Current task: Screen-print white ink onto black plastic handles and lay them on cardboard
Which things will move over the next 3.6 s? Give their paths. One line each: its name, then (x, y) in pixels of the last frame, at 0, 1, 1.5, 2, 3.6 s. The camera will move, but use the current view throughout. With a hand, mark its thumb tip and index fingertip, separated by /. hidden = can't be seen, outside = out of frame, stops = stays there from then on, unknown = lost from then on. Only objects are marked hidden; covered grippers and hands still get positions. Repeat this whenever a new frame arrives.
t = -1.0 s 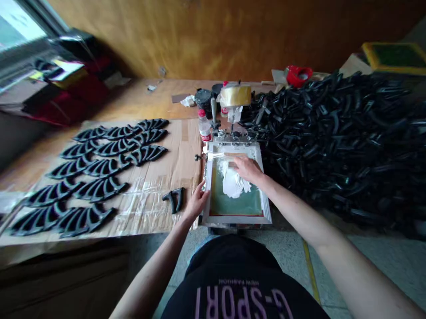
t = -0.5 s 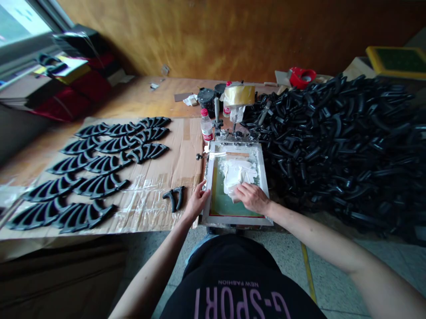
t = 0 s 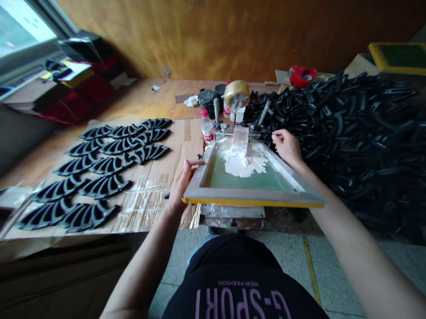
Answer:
screen printing frame: (242, 170) (251, 135) (258, 132) (239, 185) (258, 148)
black plastic handle: hidden (270, 170) (240, 183) hidden (152, 214)
right hand: (266, 140)/(267, 138) (272, 178)/(269, 174) (246, 184)/(238, 182) (269, 180)/(261, 179) (263, 157)/(264, 159)

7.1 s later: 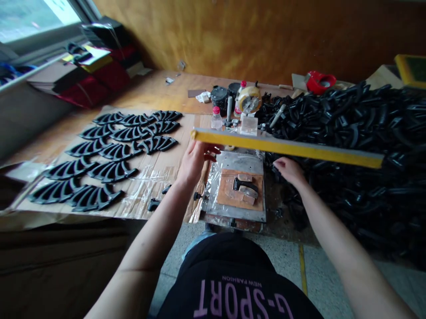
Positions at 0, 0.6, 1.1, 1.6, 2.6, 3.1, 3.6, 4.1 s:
screen printing frame: (273, 146) (267, 136) stops
black plastic handle: hidden (182, 191) (184, 187) (184, 182) (184, 181) (182, 174) (165, 161) (164, 163)
black plastic handle: (166, 190) (166, 190) (166, 190) (166, 190) (173, 182) (173, 172) (158, 160) (157, 162)
black plastic handle: (166, 192) (166, 192) (166, 192) (166, 192) (166, 184) (168, 170) (152, 160) (150, 162)
black plastic handle: (154, 204) (154, 204) (154, 204) (154, 204) (158, 188) (160, 169) (144, 160) (144, 163)
black plastic handle: (245, 185) (193, 204) (145, 211) (145, 199) (147, 194) (150, 170) (135, 163) (137, 164)
left hand: (201, 132)/(216, 136) (193, 194)/(201, 198) (156, 207)/(164, 217) (155, 195)/(155, 206) (182, 194)/(175, 187) (175, 186)/(173, 177) (159, 172)/(155, 163) (158, 185)/(152, 177)
right hand: (271, 163)/(272, 165) (198, 206)/(201, 205) (186, 198)/(187, 194) (186, 196)/(184, 190) (186, 194)/(183, 188) (182, 191)/(178, 184) (189, 188)/(187, 183) (191, 190)/(190, 185)

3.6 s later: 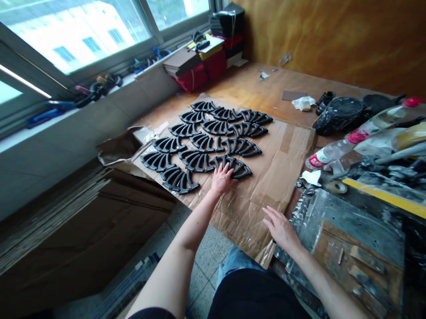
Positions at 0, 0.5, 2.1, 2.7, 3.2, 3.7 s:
screen printing frame: (389, 199) (389, 199) (389, 199) (389, 199) (389, 199) (357, 254)
left hand: (235, 180)/(234, 169) (232, 195)/(228, 184) (254, 208)/(249, 199) (276, 217)/(271, 208) (353, 219)/(339, 206) (404, 266)/(380, 253)
right hand: (266, 219)/(263, 209) (264, 219)/(262, 210) outside outside (372, 272)/(378, 277) outside

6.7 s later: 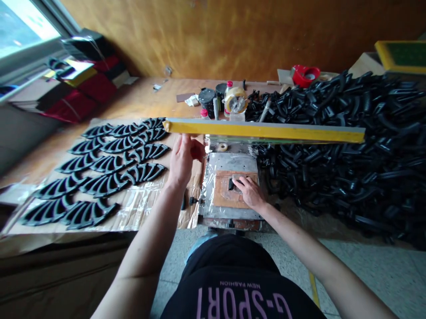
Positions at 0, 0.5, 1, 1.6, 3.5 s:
screen printing frame: (256, 135) (237, 184) (235, 183) (238, 185) (241, 182)
clear squeegee block: (237, 118) (237, 118) (230, 189) (234, 149) (239, 118)
black plastic handle: (235, 184) hidden hidden hidden (176, 198)
left hand: (185, 134)/(199, 141) (207, 191)/(204, 181) (208, 193)/(205, 184) (201, 182)/(204, 179) (195, 178)/(204, 177)
right hand: (241, 188)/(232, 181) (262, 163)/(262, 153) (243, 189)/(241, 193) (243, 149)/(241, 134) (267, 170)/(262, 166)

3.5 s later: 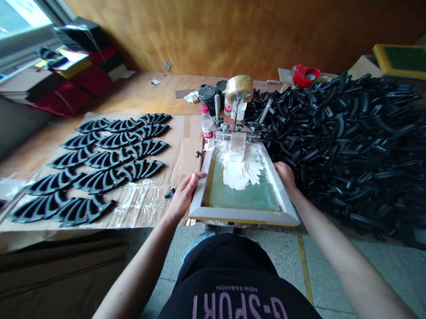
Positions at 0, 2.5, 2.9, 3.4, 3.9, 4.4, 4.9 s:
screen printing frame: (241, 180) (250, 135) (256, 132) (237, 181) (235, 181) (236, 182) (265, 127)
clear squeegee block: (237, 146) (237, 146) (237, 146) (237, 146) (233, 186) (234, 159) (237, 139)
black plastic handle: hidden (277, 169) (236, 182) hidden hidden hidden (238, 181)
left hand: (197, 175)/(205, 174) (173, 197)/(171, 208) (180, 130)/(195, 136) (208, 190)/(202, 179) (209, 190)/(205, 183) (208, 188)/(203, 179) (184, 126)/(201, 126)
right hand: (267, 168)/(262, 164) (272, 174)/(272, 170) (241, 186)/(233, 182) (257, 155)/(260, 142) (243, 190)/(242, 194) (234, 167)/(228, 155) (246, 181)/(250, 178)

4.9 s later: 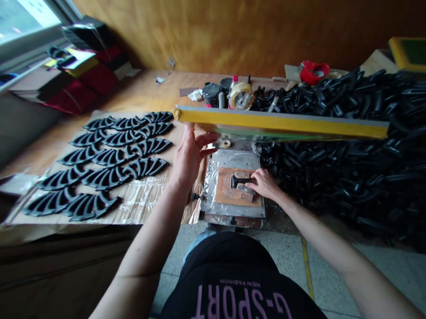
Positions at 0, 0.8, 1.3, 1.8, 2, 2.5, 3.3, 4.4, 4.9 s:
screen printing frame: (270, 127) (268, 132) (268, 132) (243, 182) (239, 181) (239, 180) (267, 154) (243, 129) (243, 129)
clear squeegee block: (241, 140) (245, 114) (245, 114) (245, 114) (245, 114) (236, 183) (242, 128) hidden hidden
black plastic handle: (242, 181) (161, 207) (162, 204) stops
black plastic handle: hidden (278, 184) (244, 179) hidden hidden hidden (240, 180) (152, 208) (146, 201)
left hand: (187, 126)/(204, 126) (170, 201)/(178, 210) (187, 162)/(190, 165) (203, 175)/(207, 171) (212, 188)/(206, 178) (211, 188)/(208, 182) (185, 136)/(205, 138) (159, 204)/(168, 214) (159, 202)/(156, 207)
right hand: (249, 181)/(254, 178) (276, 184)/(280, 189) (250, 181)/(253, 180) (275, 162)/(273, 160) (249, 158)/(251, 146) (244, 186)/(243, 189) unknown

